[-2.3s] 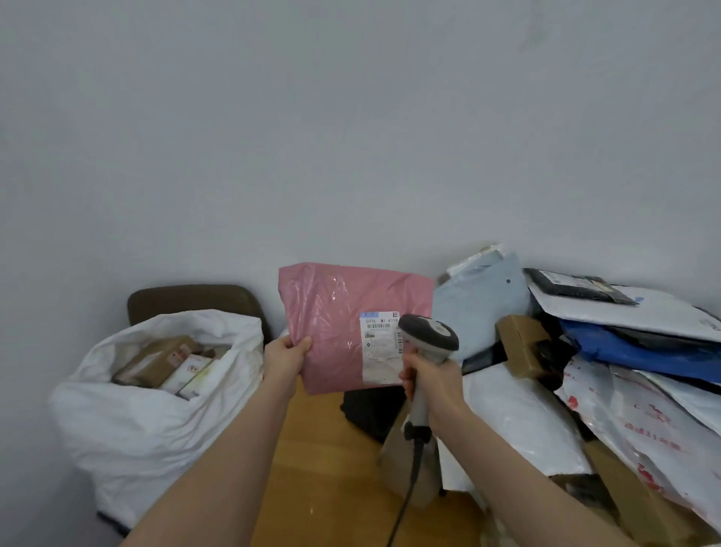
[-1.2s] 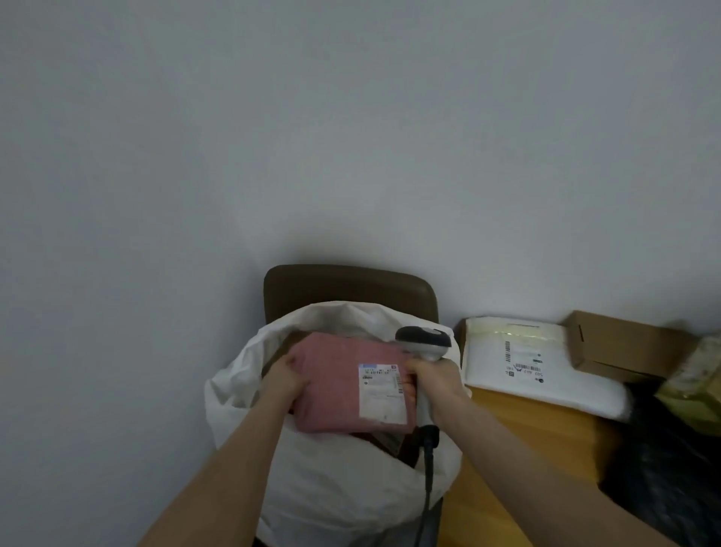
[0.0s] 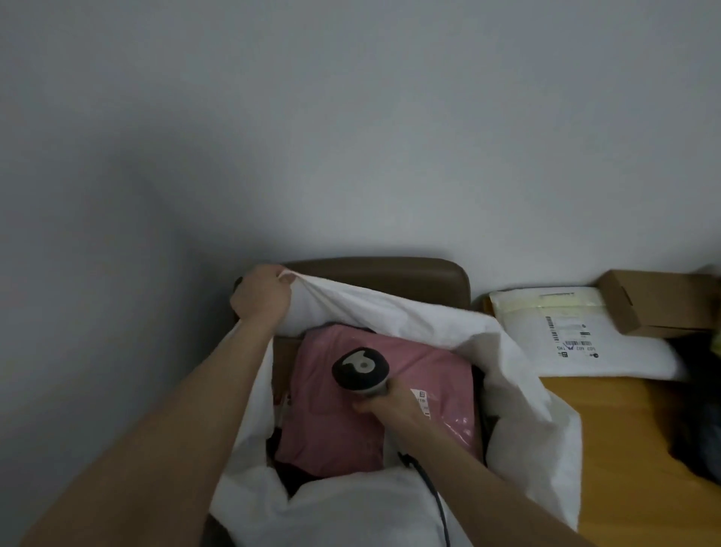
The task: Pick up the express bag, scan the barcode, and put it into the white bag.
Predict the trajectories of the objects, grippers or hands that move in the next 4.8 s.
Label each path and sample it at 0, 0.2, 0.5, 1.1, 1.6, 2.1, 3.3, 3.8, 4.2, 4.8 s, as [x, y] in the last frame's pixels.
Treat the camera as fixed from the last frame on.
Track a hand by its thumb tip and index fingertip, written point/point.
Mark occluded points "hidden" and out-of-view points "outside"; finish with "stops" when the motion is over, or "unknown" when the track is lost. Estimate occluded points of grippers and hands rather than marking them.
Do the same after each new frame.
pink mailer bag: [377, 404] [368, 398] [375, 377] stops
handheld barcode scanner: [363, 376] [357, 369] [403, 363] [506, 503] [551, 475] [622, 505] outside outside outside outside
large white sack: [394, 451] [387, 453] [377, 472] [390, 495] [400, 527] [389, 545] [509, 426] stops
left hand: [286, 273]/[284, 273] [284, 280]/[287, 275] [303, 322]/[297, 285] outside/[390, 537] outside outside/[435, 537] outside outside outside outside
right hand: [353, 408]/[358, 393] [348, 398]/[353, 384] [395, 397]/[396, 395] outside/[511, 539] [559, 524]/[555, 508] outside outside outside outside outside

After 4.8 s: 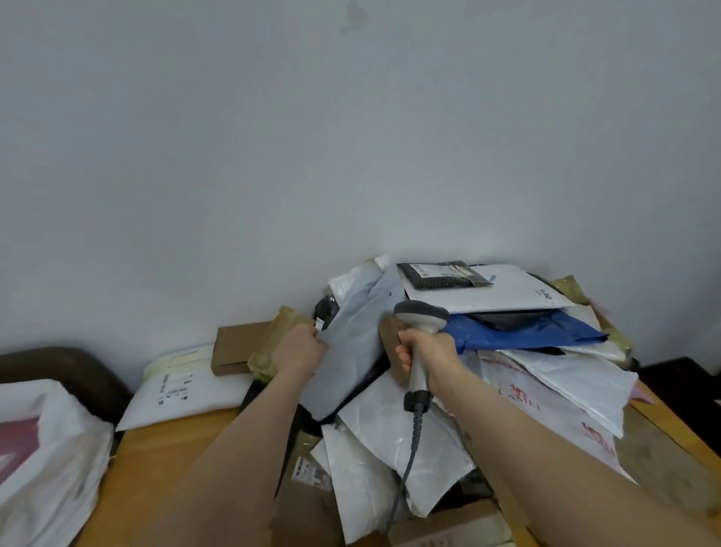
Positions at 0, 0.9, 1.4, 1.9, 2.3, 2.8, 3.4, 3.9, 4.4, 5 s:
handheld barcode scanner: [421, 323] [422, 315] [419, 320] [421, 325] [387, 349] [372, 377] [362, 373] [341, 355] [138, 399] outside
grey-blue mailer bag: [351, 338] [385, 354] [388, 358] [388, 359] [366, 345] [354, 350] [349, 352] [322, 343] [69, 409] outside
left hand: [320, 342]/[320, 349] [332, 373]/[317, 371] [343, 366]/[333, 373] [341, 372]/[332, 379] [305, 349]/[292, 353] [290, 352]/[278, 354] [286, 351]/[277, 353] [245, 343]/[242, 349] outside outside
right hand: [400, 337]/[401, 343] [403, 333]/[414, 331] [399, 336]/[412, 336] [401, 342]/[414, 341] [371, 373]/[373, 378] [357, 408]/[357, 421] [348, 404]/[347, 421] [319, 381]/[318, 388] [116, 434]/[117, 440] outside

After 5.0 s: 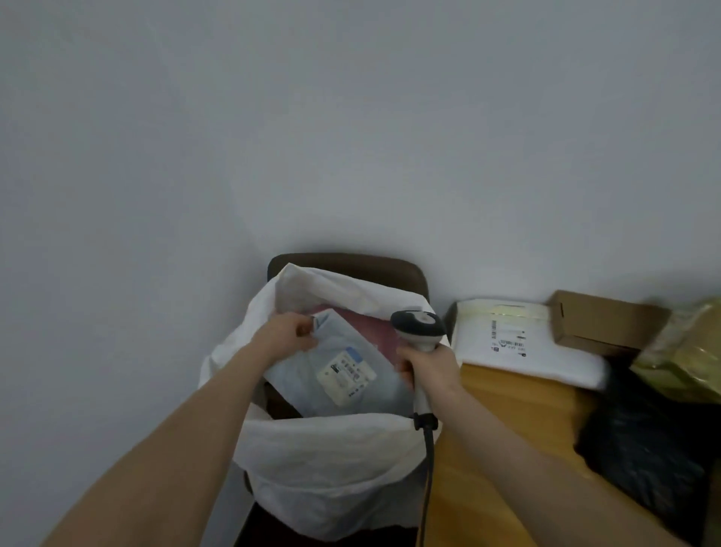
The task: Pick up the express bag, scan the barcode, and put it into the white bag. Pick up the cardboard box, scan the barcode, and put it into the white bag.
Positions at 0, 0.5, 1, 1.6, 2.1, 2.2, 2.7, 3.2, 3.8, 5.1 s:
handheld barcode scanner: [418, 333] [431, 343] [457, 354] outside outside outside outside outside outside outside
grey-blue mailer bag: [340, 372] [366, 415] [347, 412] stops
yellow-taped cardboard box: [682, 352] [682, 352] [682, 352] [682, 352] [706, 344] [701, 342] outside outside outside outside
left hand: [315, 340]/[308, 341] [335, 375]/[340, 377] [376, 357]/[381, 349] [624, 363]/[613, 344] outside/[679, 321] outside/[673, 322] outside outside outside outside
right hand: [398, 350]/[402, 358] [412, 363]/[413, 366] [433, 368]/[434, 372] outside outside outside outside outside outside outside

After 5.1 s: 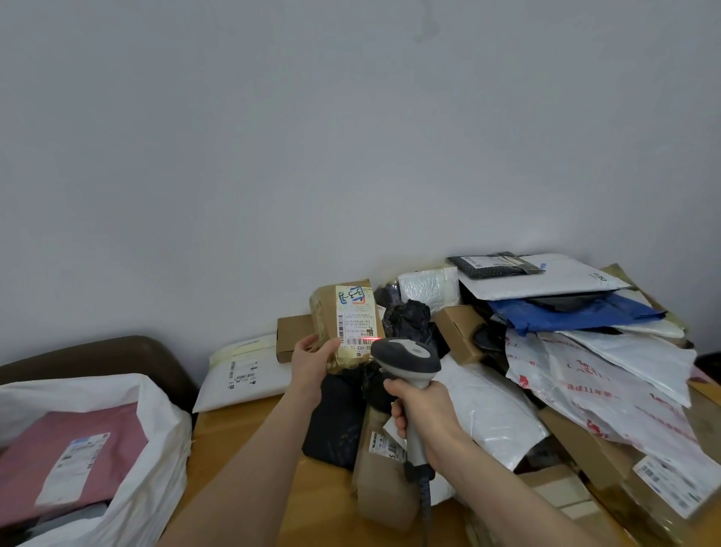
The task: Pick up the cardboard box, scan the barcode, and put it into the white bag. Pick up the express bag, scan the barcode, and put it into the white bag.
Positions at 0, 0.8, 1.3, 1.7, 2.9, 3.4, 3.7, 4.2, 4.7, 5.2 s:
handheld barcode scanner: [407, 365] [392, 355] [215, 360] [37, 435] [94, 412] [269, 410] [416, 425] [518, 386] [564, 359] [541, 343]
yellow-taped cardboard box: [346, 324] [330, 332] [155, 381] outside outside stops
small white plastic mailer: [484, 415] [484, 415] [484, 415] [484, 415] [484, 415] [484, 415] [484, 415] [484, 415] [477, 399] [408, 353]
left hand: [340, 342]/[318, 336] [321, 349]/[304, 346] [125, 406]/[119, 406] outside [43, 442]/[52, 423] [225, 402]/[236, 380] [341, 414]/[347, 387] [433, 413]/[437, 378] [478, 413]/[488, 397] [380, 330]/[378, 328]
right hand: [385, 385]/[389, 399] [369, 378]/[371, 381] [189, 388]/[201, 380] [5, 469]/[24, 456] [65, 432]/[76, 439] [246, 425]/[248, 440] [390, 440]/[396, 454] [493, 398]/[501, 407] [533, 368]/[534, 378] [508, 353]/[513, 359]

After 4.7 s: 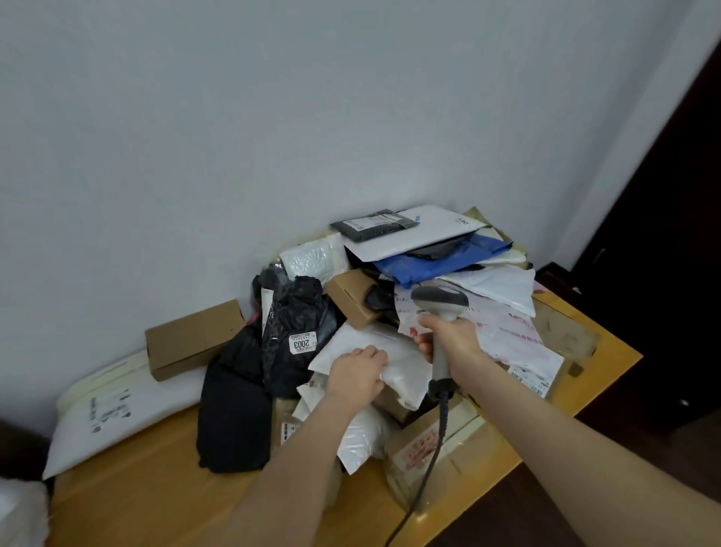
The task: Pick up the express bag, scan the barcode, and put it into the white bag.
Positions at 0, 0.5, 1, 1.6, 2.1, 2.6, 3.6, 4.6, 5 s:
handheld barcode scanner: [440, 305] [418, 296] [372, 330] [337, 373] [335, 378] [324, 377] outside outside outside
small white plastic mailer: [377, 359] [305, 338] [292, 362] [272, 368] [272, 370] [265, 371] outside outside outside
left hand: [378, 373]/[385, 354] [259, 321]/[259, 318] [249, 361]/[251, 364] [242, 374]/[238, 376] [243, 376]/[238, 374] [234, 378]/[226, 374] outside outside outside
right hand: [417, 319]/[419, 328] [392, 313]/[397, 316] [345, 366]/[350, 363] [318, 410]/[322, 417] [322, 422]/[322, 429] [313, 422]/[315, 429] outside outside outside

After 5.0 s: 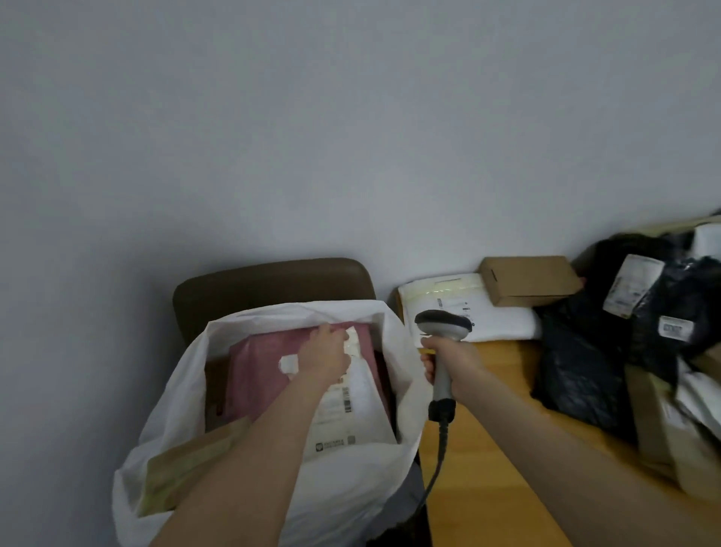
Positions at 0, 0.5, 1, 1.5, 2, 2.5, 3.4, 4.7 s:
handheld barcode scanner: [444, 330] [574, 297] [531, 289] [540, 286] [587, 308] [674, 326] [712, 433] outside
small white plastic mailer: [338, 400] [328, 382] stops
white padded envelope with yellow tape: [462, 307] [462, 307] [454, 312] [463, 291] [456, 275] [540, 300] [578, 342] [568, 346]
left hand: [346, 350]/[347, 332] [473, 312]/[460, 293] [436, 315]/[401, 316] [441, 285]/[423, 293] [408, 265]/[402, 268] [456, 293]/[458, 297] [514, 349]/[497, 346] [510, 355]/[489, 352]
right hand: [420, 346]/[423, 350] [551, 310]/[553, 316] [516, 300]/[521, 305] [523, 299]/[526, 297] [559, 320]/[559, 327] [646, 334]/[639, 332] [682, 464]/[686, 475] [718, 508]/outside

